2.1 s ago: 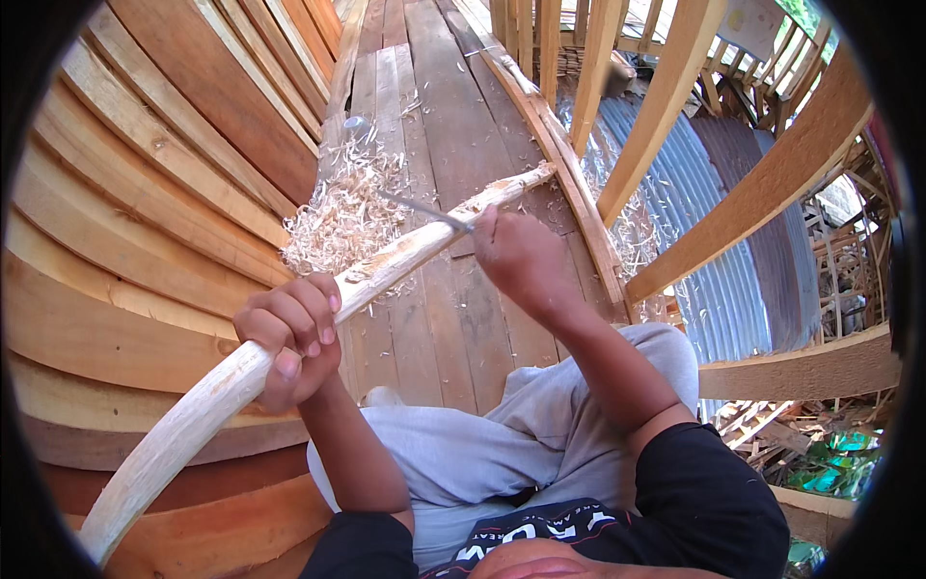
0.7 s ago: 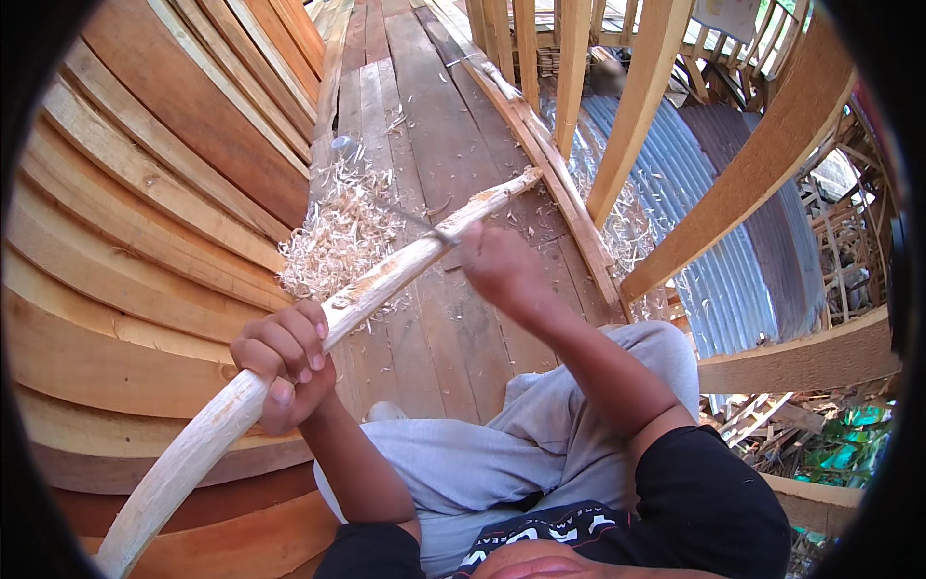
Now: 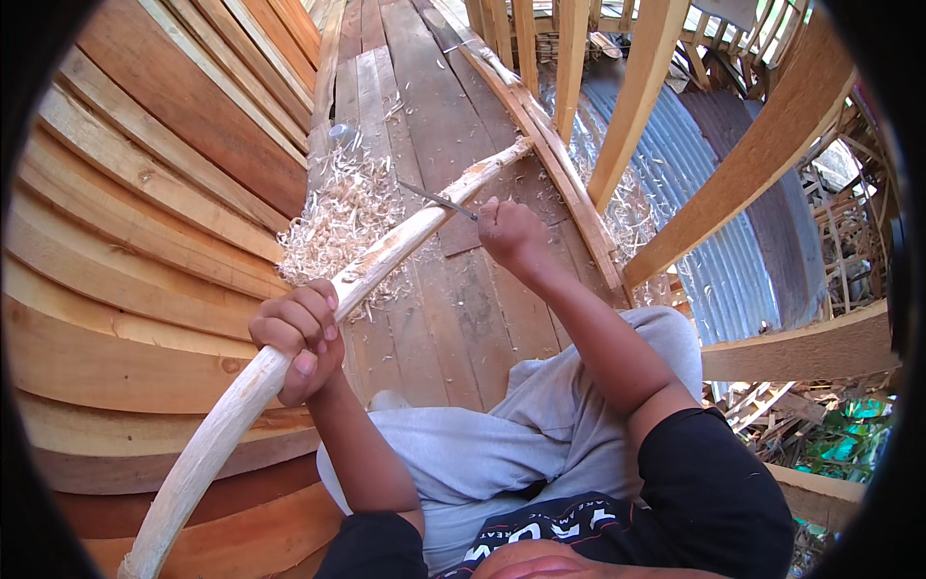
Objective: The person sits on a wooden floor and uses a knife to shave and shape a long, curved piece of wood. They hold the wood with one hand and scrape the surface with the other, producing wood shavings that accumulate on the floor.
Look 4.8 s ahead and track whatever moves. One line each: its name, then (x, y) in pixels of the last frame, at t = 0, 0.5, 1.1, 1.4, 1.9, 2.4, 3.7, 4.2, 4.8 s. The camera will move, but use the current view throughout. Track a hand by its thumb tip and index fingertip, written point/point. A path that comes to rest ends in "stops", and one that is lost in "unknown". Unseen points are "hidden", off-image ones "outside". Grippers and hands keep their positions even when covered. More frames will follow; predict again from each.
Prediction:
long curved pale wooden stick: (343, 291) (330, 306) (321, 310) (315, 308) (318, 316) (328, 310) (323, 311) (324, 313) (322, 321)
knife with dark handle: (453, 206) (433, 209) (434, 207) (440, 208) (414, 234) (491, 186) (439, 204) (444, 206) (419, 229)
left hand: (310, 360)/(297, 355) (289, 378)/(280, 369) (278, 374)/(269, 368) (273, 365)/(268, 363) (277, 386)/(268, 382) (281, 378)/(272, 374) (278, 386)/(269, 378) (281, 385)/(268, 375) (281, 392)/(268, 385)
right hand: (491, 200)/(495, 227) (469, 208)/(481, 243) (471, 194)/(483, 228) (476, 204)/(487, 237) (454, 222)/(466, 250) (518, 186)/(519, 211) (479, 195)/(485, 226) (481, 204)/(487, 238) (456, 218)/(468, 254)

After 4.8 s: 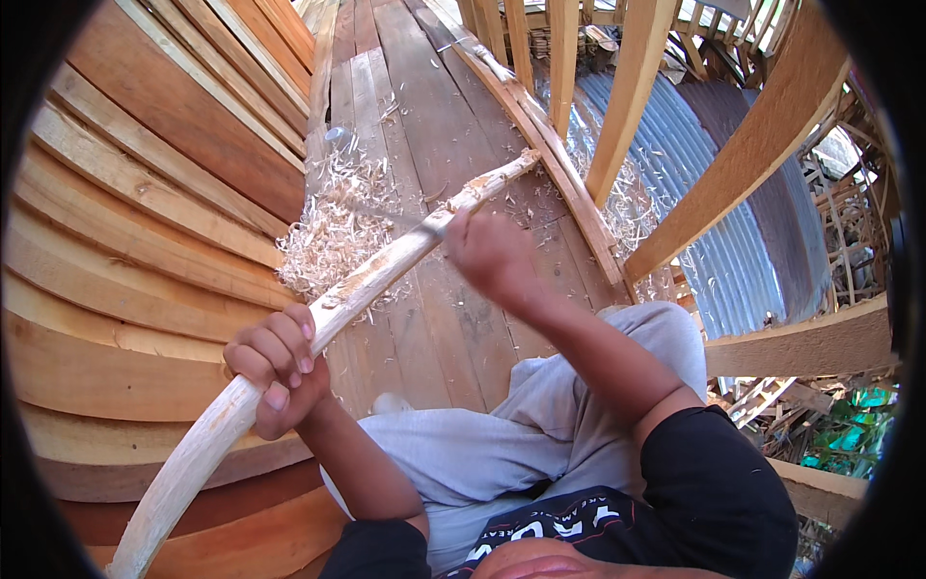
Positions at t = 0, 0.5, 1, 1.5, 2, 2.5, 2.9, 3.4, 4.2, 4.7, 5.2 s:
knife with dark handle: (421, 226) (432, 213) (459, 199) (412, 239) (471, 190) (422, 229) (471, 189) (445, 216) (482, 172) (478, 166) (472, 171)
left hand: (281, 394)/(268, 386) (276, 389)/(267, 382) (280, 383)/(272, 377) (276, 390)/(267, 385) (278, 379)/(270, 374) (274, 390)/(266, 382) (277, 379)/(269, 372) (271, 390)/(264, 383) (275, 380)/(267, 374) (269, 375)/(262, 370) (266, 375)/(262, 369)
right hand: (458, 213)/(472, 250) (464, 214)/(481, 250) (494, 186)/(503, 216) (452, 232)/(469, 262) (502, 175)/(511, 208) (458, 222)/(472, 254) (501, 186)/(505, 219) (477, 214)/(486, 242) (516, 162)/(526, 186) (502, 174)/(492, 197) (478, 179)/(503, 219)

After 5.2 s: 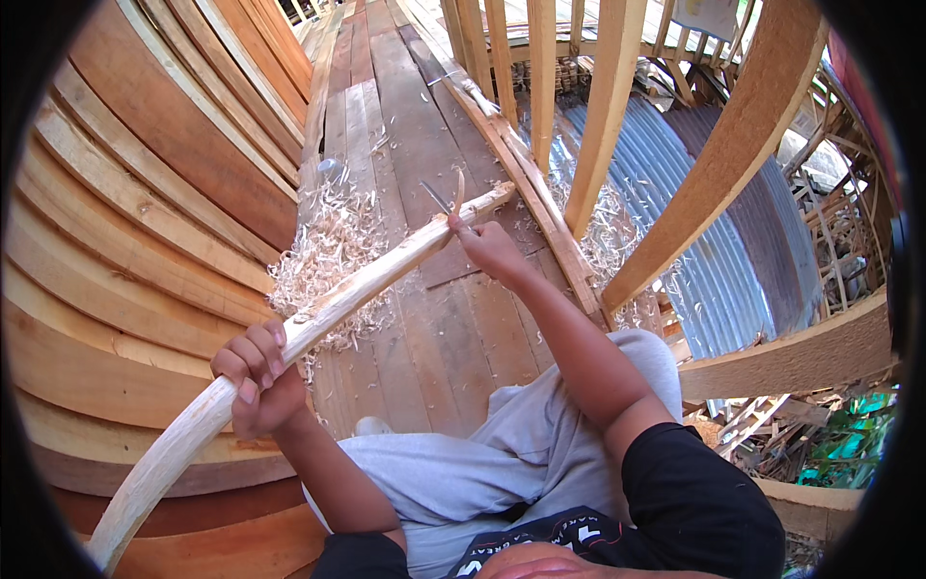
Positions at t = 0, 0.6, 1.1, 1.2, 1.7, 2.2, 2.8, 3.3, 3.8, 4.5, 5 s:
long curved pale wooden stick: (297, 336) (294, 338) (295, 337) (298, 335) (301, 341) (303, 340) (309, 351) (310, 347) (281, 353) (282, 357) (291, 354)
knife with dark handle: (446, 210) (403, 268) (426, 225) (430, 233) (431, 233) (438, 235) (407, 254) (425, 250) (431, 227) (421, 223) (476, 223)
left hand: (250, 390)/(247, 386) (248, 389)/(244, 388) (252, 389)/(247, 385) (258, 390)/(252, 387) (274, 408)/(262, 400) (278, 409)/(266, 402) (281, 418)/(268, 412) (283, 427)/(274, 418) (220, 402)/(243, 352) (233, 378)/(251, 363) (236, 380)/(257, 363)
right hand: (451, 217)/(476, 255) (427, 261)/(483, 276) (443, 237)/(450, 247) (445, 248)/(454, 254) (459, 234)/(467, 261) (468, 229)/(475, 255) (443, 247)/(456, 274) (456, 240)/(466, 262) (440, 237)/(451, 244) (425, 242)/(455, 276) (471, 200)/(489, 242)

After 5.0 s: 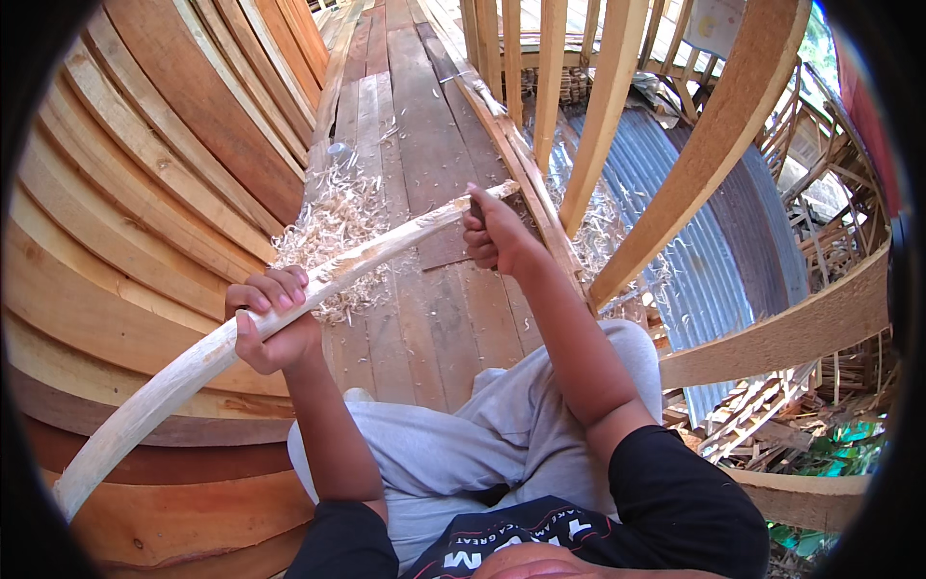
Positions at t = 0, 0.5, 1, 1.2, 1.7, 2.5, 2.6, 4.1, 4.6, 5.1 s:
long curved pale wooden stick: (295, 301) (295, 303) (294, 305) (288, 304) (276, 303) (278, 308) (279, 307) (209, 307) (175, 300) (184, 295)
knife with dark handle: (475, 207) (505, 173) (416, 228) (418, 224) (422, 218) (438, 205) (434, 204) (405, 209) (414, 196) (417, 196)
left hand: (240, 320)/(261, 308) (224, 336)/(244, 322) (231, 339)/(242, 330) (231, 334)/(241, 326) (231, 324)/(240, 315) (233, 327)/(243, 318) (232, 328)/(242, 319) (296, 471)/(278, 443) (362, 547)/(337, 526) (363, 548)/(337, 527)
right hand: (471, 186)/(485, 225) (503, 191)/(507, 202) (456, 225)/(459, 252) (455, 224)/(460, 252) (460, 213)/(468, 237) (456, 204)/(468, 238) (451, 207)/(466, 240) (414, 237)/(418, 209) (422, 231)/(424, 207) (424, 232)/(428, 209)

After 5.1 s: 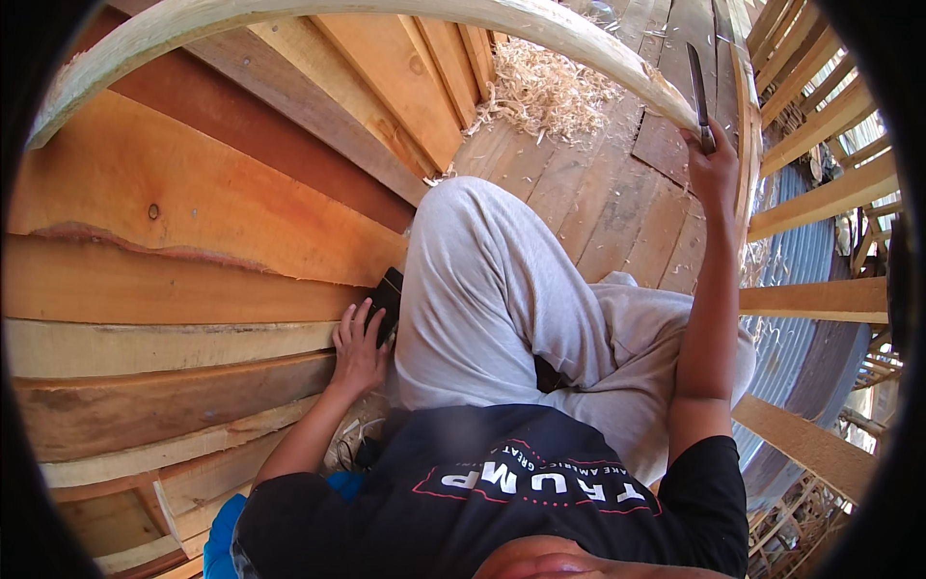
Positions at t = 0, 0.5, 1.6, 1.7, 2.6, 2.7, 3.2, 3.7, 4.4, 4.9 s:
long curved pale wooden stick: (405, 4) (555, 6) (427, 12) (424, 10) (626, 60) (630, 56) (655, 74) (654, 84) (661, 84) (634, 64)
knife with dark handle: (700, 101) (706, 99) (702, 99) (697, 101) (700, 92) (703, 97) (697, 128) (676, 125) (697, 134) (683, 113)
left hand: (384, 346)/(377, 311) (370, 340)/(356, 307) (484, 255)/(516, 225) (526, 222)/(553, 180) (613, 53)/(601, 41) (613, 39)/(605, 37) (592, 61)/(576, 47) (587, 92)/(575, 64) (593, 65)/(590, 49) (592, 23)/(585, 11)
right hand: (686, 131)/(698, 118) (692, 130)/(697, 119) (689, 132)/(694, 116) (686, 132)/(693, 114) (705, 125)/(700, 125) (707, 131)/(703, 139) (721, 146)/(702, 171) (710, 148)/(694, 169) (728, 153)/(713, 179) (711, 135)/(696, 162)

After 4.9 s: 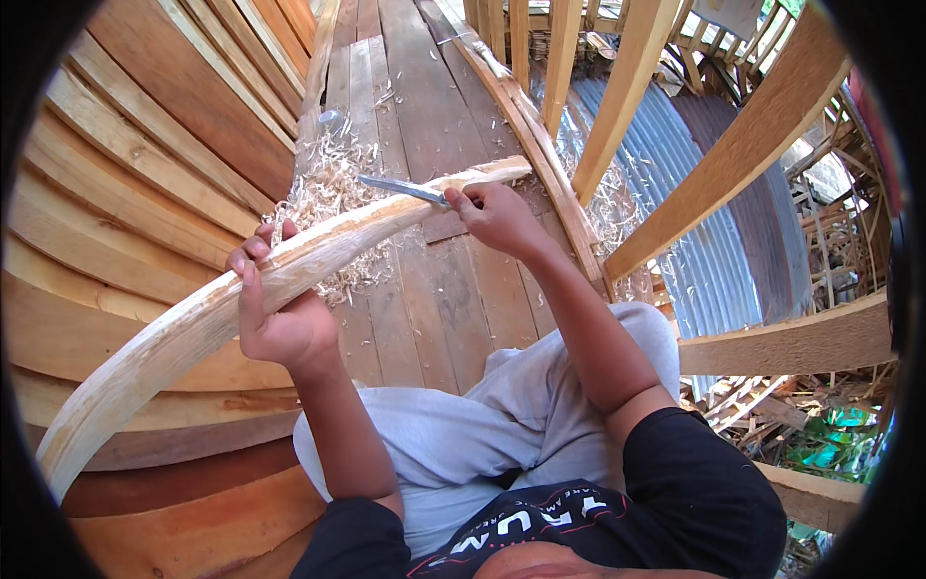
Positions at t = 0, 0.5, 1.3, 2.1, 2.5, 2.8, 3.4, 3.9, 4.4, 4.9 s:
long curved pale wooden stick: (301, 262) (284, 273) (314, 285) (308, 281) (309, 287) (323, 281) (312, 282) stops
knife with dark handle: (418, 191) (421, 190) (475, 184) (452, 185) (424, 204) (457, 192) (467, 179) (436, 201) (469, 180) (489, 177)
left hand: (235, 285)/(234, 258) (191, 309)/(210, 301) (259, 363)/(247, 345) (272, 352)/(254, 334) (273, 366)/(255, 344) (287, 383)/(264, 357) (272, 365)/(253, 344) (269, 368)/(248, 348) (266, 372)/(245, 352) (266, 380)/(242, 358)
right hand: (453, 187)/(466, 216) (457, 187)/(475, 218) (495, 185)/(496, 208) (490, 189)/(497, 215) (462, 196)/(473, 224) (479, 186)/(486, 212) (494, 180)/(498, 210) (478, 192)/(487, 219) (487, 182)/(491, 210) (504, 178)/(504, 206)

